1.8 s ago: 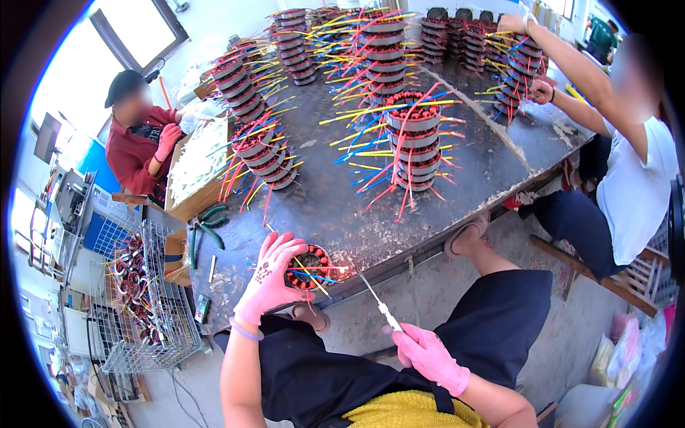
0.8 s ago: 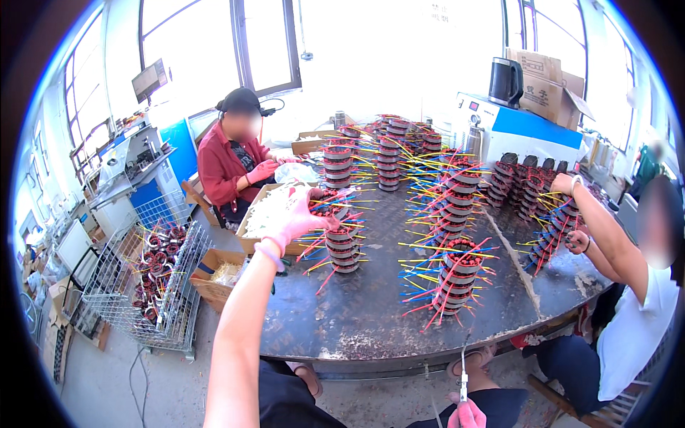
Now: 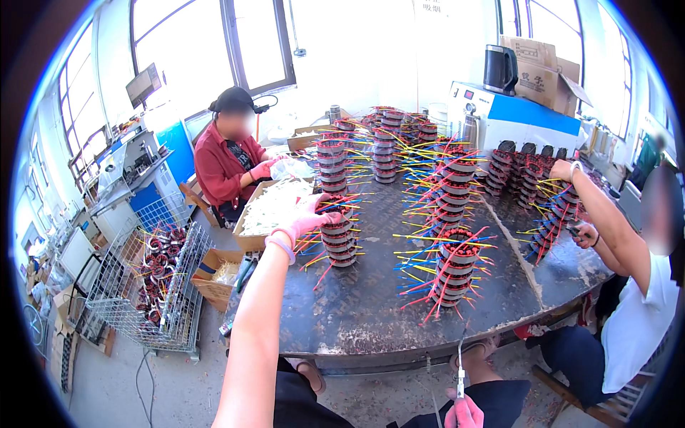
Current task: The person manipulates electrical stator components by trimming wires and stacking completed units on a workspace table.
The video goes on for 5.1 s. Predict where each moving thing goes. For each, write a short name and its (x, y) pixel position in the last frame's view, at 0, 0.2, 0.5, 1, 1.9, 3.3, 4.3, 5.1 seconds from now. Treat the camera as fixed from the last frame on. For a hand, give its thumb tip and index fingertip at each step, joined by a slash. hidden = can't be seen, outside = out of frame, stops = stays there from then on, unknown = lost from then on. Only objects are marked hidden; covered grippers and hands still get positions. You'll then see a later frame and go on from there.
ring stator with red coils and colored wires: (458, 244) (458, 244) (464, 245) (410, 265) (334, 327) (327, 325) (345, 325) (344, 324)
slim gas torch with white handle: (460, 380) (458, 379) (468, 380) (465, 387) (396, 391) (393, 391) (415, 392) (414, 392)
left hand: (343, 217)/(331, 196) (335, 203)/(327, 179) (457, 260)/(450, 211) (409, 299)/(413, 234) (357, 348)/(341, 304) (332, 351)/(328, 302) (328, 334)/(339, 309) (331, 347)/(332, 358)
right hand: (461, 399)/(455, 418) (455, 401)/(442, 408) (465, 401)/(453, 411) (462, 410)/(451, 421) (399, 409)/(390, 406) (392, 409)/(382, 406) (417, 411)/(406, 405) (413, 412)/(403, 403)

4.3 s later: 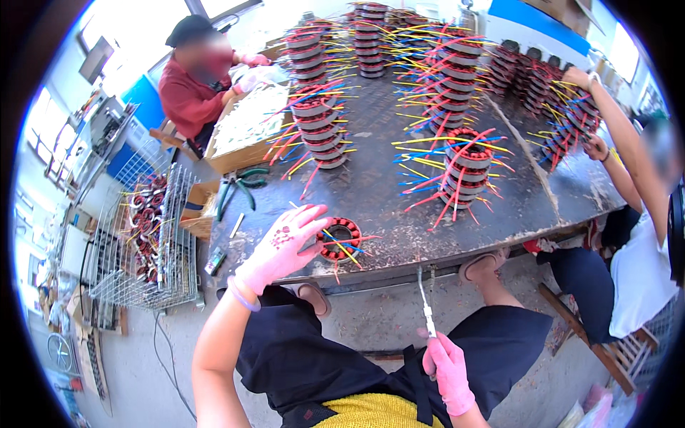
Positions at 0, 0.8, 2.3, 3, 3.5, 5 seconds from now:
slim gas torch with white handle: (428, 316) (427, 316) (415, 322) (413, 319) (403, 315) (389, 316)
left hand: (320, 251)/(329, 219) (326, 267)/(328, 281) (325, 268)/(329, 290) (324, 279)/(336, 219) (335, 284)/(340, 227) (330, 280)/(327, 225)
right hand: (432, 340)/(419, 332) (427, 341)/(415, 330) (419, 348)/(406, 339) (415, 346)/(404, 337) (404, 336)/(390, 337) (390, 336)/(378, 335)

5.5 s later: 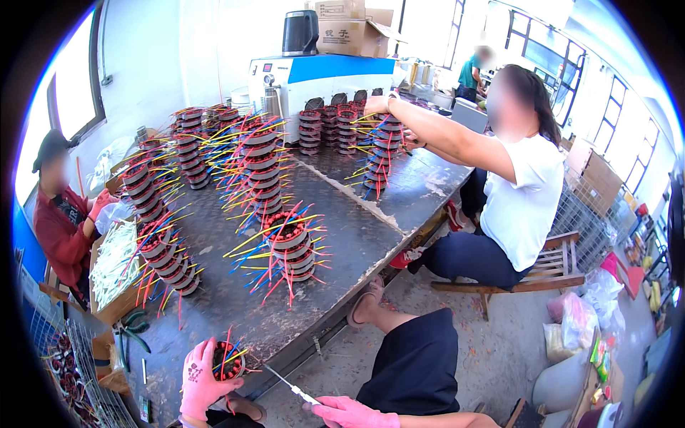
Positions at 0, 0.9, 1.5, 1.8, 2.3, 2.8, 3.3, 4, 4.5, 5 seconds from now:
slim gas torch with white handle: (300, 393) (302, 391) (300, 389) (299, 390) (298, 389) (300, 389) (309, 383) (322, 373) (329, 368) (324, 376)
left hand: (240, 385)/(211, 342) (236, 388)/(209, 341) (232, 387)/(208, 340) (234, 387)/(207, 340) (233, 389)/(206, 342) (234, 391)/(207, 342) (290, 424)/(286, 425) outside outside outside
right hand: (311, 407)/(306, 414) (312, 405)/(313, 416) (312, 403)/(315, 414) (311, 404)/(316, 415) (309, 404)/(314, 416) (311, 403)/(311, 413) (334, 392)/(321, 394) (341, 393)/(331, 397) (343, 389)/(331, 390) (342, 385)/(350, 401)

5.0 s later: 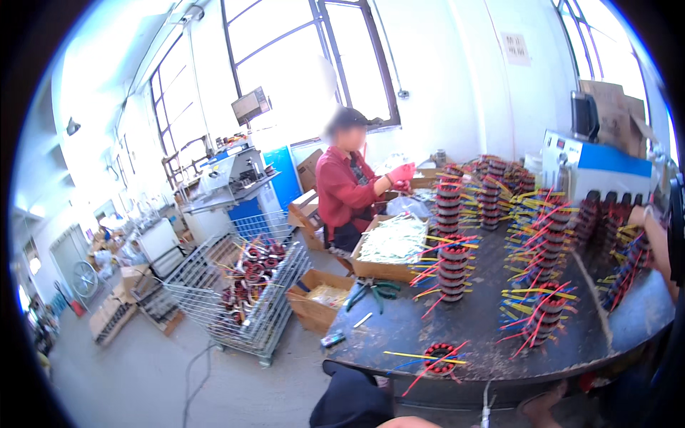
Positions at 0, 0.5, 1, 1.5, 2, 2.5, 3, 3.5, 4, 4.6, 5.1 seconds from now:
ring stator with red coils and colored wires: (440, 358) (440, 358) (434, 357) (432, 359) (434, 358) (437, 357) (430, 356) (429, 355) (428, 355) (420, 353) (433, 357)
slim gas torch with white handle: (486, 413) (487, 414) (474, 415) (466, 422) (460, 423) (463, 420) (461, 419) (461, 418) (458, 416) (453, 415) (459, 425)
right hand: (489, 427)/outside outside/(472, 424) outside outside outside outside outside outside outside outside outside

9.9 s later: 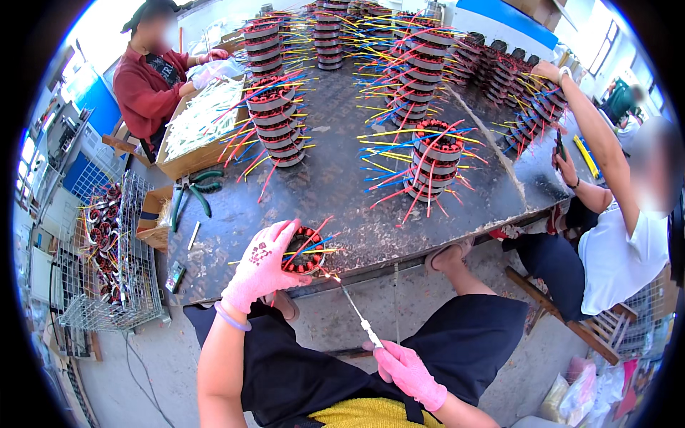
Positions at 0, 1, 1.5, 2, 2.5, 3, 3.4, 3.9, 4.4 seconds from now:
left hand: (305, 282)/(296, 222) (303, 281)/(296, 221) (303, 281)/(296, 221) (304, 282)/(297, 222) (302, 287)/(307, 229) (302, 286)/(310, 233) unknown

